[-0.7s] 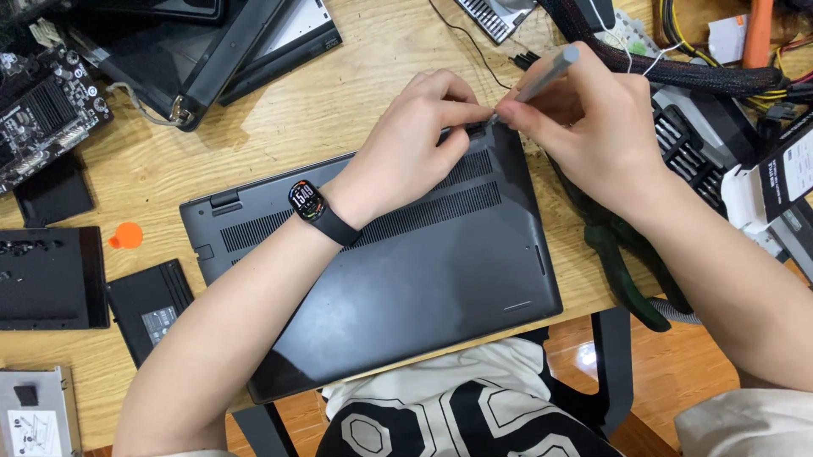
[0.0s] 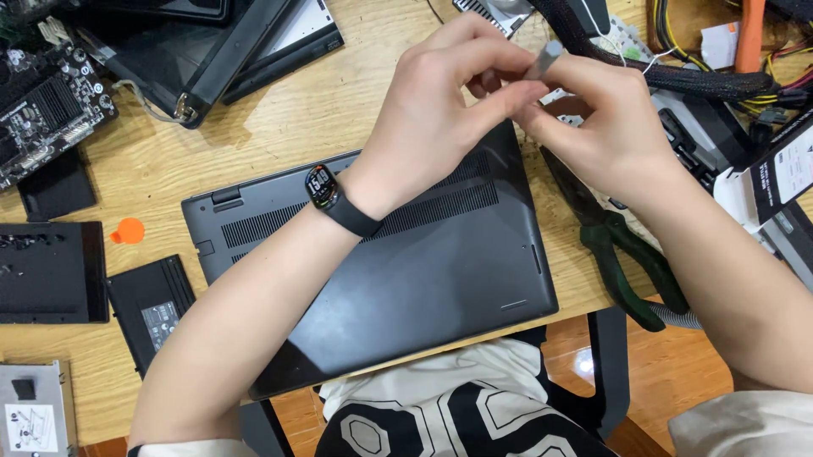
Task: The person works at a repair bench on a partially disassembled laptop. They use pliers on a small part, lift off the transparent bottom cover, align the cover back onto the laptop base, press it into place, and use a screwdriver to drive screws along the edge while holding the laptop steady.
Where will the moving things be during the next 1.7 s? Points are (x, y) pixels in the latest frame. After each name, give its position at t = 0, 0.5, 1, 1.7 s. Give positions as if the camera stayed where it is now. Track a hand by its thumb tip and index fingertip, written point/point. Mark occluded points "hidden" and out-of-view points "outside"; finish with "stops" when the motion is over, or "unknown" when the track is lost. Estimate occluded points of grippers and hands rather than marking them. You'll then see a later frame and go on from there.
left hand: (541, 91)/(532, 57) (553, 77)/(555, 45) (554, 80)/(551, 59) (555, 76)/(553, 45)
right hand: (517, 112)/(530, 88) (511, 116)/(521, 87) (508, 120)/(518, 89) (519, 105)/(528, 65)

